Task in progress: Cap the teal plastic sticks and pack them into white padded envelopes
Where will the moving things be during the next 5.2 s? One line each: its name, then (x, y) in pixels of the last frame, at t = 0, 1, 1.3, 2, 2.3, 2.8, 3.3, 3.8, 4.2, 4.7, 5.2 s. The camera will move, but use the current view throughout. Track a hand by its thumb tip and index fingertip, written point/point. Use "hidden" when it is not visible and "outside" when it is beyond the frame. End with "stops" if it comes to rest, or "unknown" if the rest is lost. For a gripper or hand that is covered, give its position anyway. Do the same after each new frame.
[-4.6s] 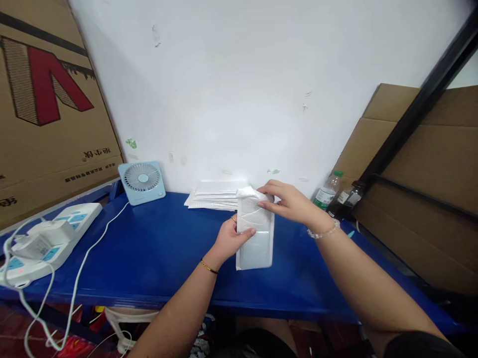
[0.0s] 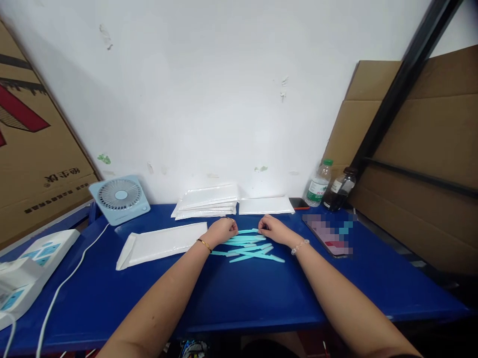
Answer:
bunch of teal plastic sticks: (248, 247) (247, 246) (247, 246) (247, 246) (246, 245) (246, 245) (247, 245) (246, 242) (249, 242) (241, 237) (247, 238)
left hand: (236, 233)/(236, 234) (239, 234)/(237, 235) (238, 228)/(236, 229) (237, 234)/(234, 236) (237, 236)/(235, 230) (237, 233)/(234, 234) (239, 242)/(238, 241) (241, 237)/(238, 231) (244, 241)/(241, 240) (225, 255)/(226, 244) (243, 238)/(241, 237)
right hand: (260, 231)/(261, 231) (260, 237)/(264, 239) (260, 228)/(262, 232) (262, 236)/(266, 237) (260, 234)/(260, 233) (260, 235)/(262, 236) (254, 242)/(257, 242) (267, 246)/(268, 242) (263, 241)/(265, 242) (268, 234)/(268, 234) (251, 235)/(258, 242)

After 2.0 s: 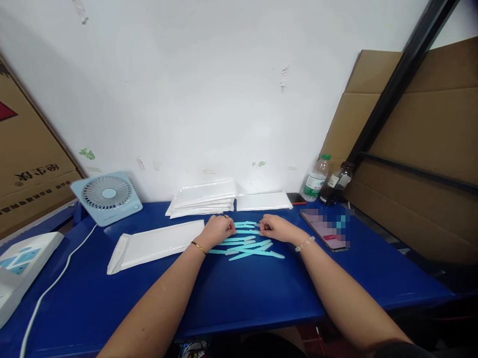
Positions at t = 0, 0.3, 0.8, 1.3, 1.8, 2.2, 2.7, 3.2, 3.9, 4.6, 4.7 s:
bunch of teal plastic sticks: (246, 243) (245, 243) (245, 242) (246, 242) (245, 240) (248, 239) (240, 234) (246, 236) (239, 231) (244, 228) (243, 228)
left hand: (235, 231)/(232, 234) (236, 234)/(233, 228) (235, 230)/(233, 232) (238, 239)/(236, 238) (239, 234)/(236, 229) (242, 238)/(239, 237) (224, 254)/(224, 243) (242, 236)/(240, 235) (249, 254)/(245, 248) (238, 225)/(236, 219) (246, 234)/(241, 226)
right hand: (261, 232)/(264, 234) (259, 231)/(259, 230) (259, 231)/(261, 233) (253, 239)/(256, 239) (267, 243)/(267, 238) (262, 238)/(264, 239) (267, 231)/(268, 230) (250, 232)/(257, 239) (265, 253)/(268, 249) (270, 225)/(271, 224) (272, 243)/(273, 237)

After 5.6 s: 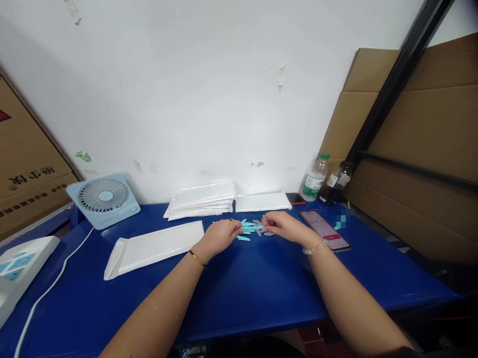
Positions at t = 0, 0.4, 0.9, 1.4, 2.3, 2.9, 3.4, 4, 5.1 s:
bunch of teal plastic sticks: (246, 230) (237, 229) (235, 229) (236, 229) (238, 230) (237, 230) (238, 231) (238, 231) (238, 236)
left hand: (242, 227)/(239, 233) (226, 227)/(226, 237) (223, 226)/(221, 236) (227, 230)/(225, 241) (224, 231)/(222, 237) (226, 232)/(225, 239) (226, 232)/(225, 239) (228, 233)/(227, 240) (226, 229)/(225, 233)
right hand: (266, 228)/(268, 230) (272, 211)/(271, 208) (259, 217)/(258, 216) (253, 227)/(252, 225) (274, 239)/(271, 238) (270, 237)/(268, 234) (259, 231)/(256, 228) (254, 234)/(252, 232) (258, 228)/(257, 231)

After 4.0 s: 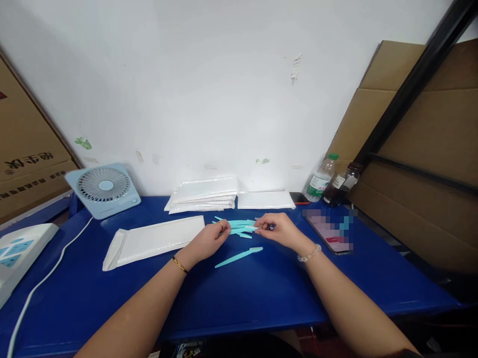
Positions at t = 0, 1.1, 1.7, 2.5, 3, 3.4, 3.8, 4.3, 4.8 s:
bunch of teal plastic sticks: (240, 229) (240, 234) (240, 236) (239, 238) stops
left hand: (231, 230)/(229, 237) (228, 225)/(226, 230) (233, 229)/(232, 234) (225, 226)/(225, 228) (225, 218)/(224, 222) (226, 221)/(227, 232) (229, 223)/(229, 235) (223, 230)/(227, 229) (224, 222)/(223, 227)
right hand: (257, 232)/(255, 230) (261, 227)/(260, 229) (253, 232)/(251, 234) (271, 228)/(268, 229) (265, 219)/(262, 219) (267, 214)/(266, 214) (263, 217)/(261, 218) (265, 230)/(264, 231) (262, 223)/(260, 225)

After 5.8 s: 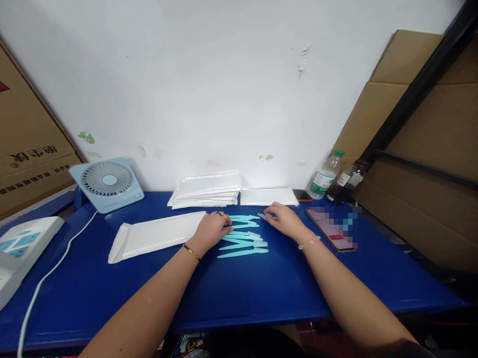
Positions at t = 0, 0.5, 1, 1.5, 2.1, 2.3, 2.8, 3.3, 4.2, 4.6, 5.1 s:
left hand: (231, 228)/(230, 228) (228, 221)/(226, 225) (232, 227)/(229, 231) (225, 221)/(224, 224) (227, 226)/(224, 230) (225, 217)/(226, 220) (230, 216)/(229, 226) (236, 225)/(234, 232) (226, 220)/(226, 223) (227, 220)/(226, 223) (232, 228)/(232, 230)
right hand: (267, 216)/(265, 216) (267, 217)/(267, 220) (260, 225)/(259, 228) (271, 215)/(272, 215) (267, 220)/(266, 220) (269, 222)/(267, 222) (269, 212)/(265, 212) (262, 224)/(258, 225) (272, 222)/(273, 222) (265, 221)/(266, 221) (262, 228)/(261, 227)

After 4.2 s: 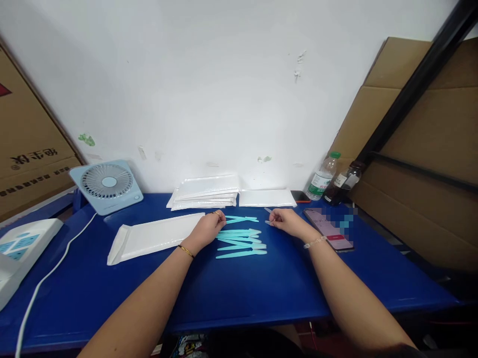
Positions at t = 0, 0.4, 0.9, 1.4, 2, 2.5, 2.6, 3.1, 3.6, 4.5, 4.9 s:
white padded envelope: (156, 237) (156, 237) (156, 237) (156, 237) (156, 237) (156, 237) (156, 237) (156, 237) (156, 237) (179, 257) (224, 261)
bunch of teal plastic sticks: (240, 238) (241, 238) (242, 239) (241, 238) (241, 238) (241, 238) (241, 238) (242, 238) (245, 243) (252, 224) (262, 221)
left hand: (225, 221)/(224, 225) (226, 221)/(224, 224) (231, 229)/(230, 231) (226, 224)/(228, 223) (223, 223)/(223, 227) (223, 223)/(224, 227) (223, 223)/(223, 227) (232, 230)/(230, 224) (238, 250)/(236, 244) (173, 251)/(163, 232) (213, 289)/(238, 235)
right hand: (270, 223)/(272, 223) (263, 222)/(264, 222) (260, 229)/(259, 228) (273, 216)/(269, 216) (265, 219)/(265, 218) (264, 219)/(262, 219) (265, 218)/(263, 218) (256, 228)/(252, 219) (250, 248)/(248, 243) (264, 232)/(264, 232) (270, 229)/(268, 230)

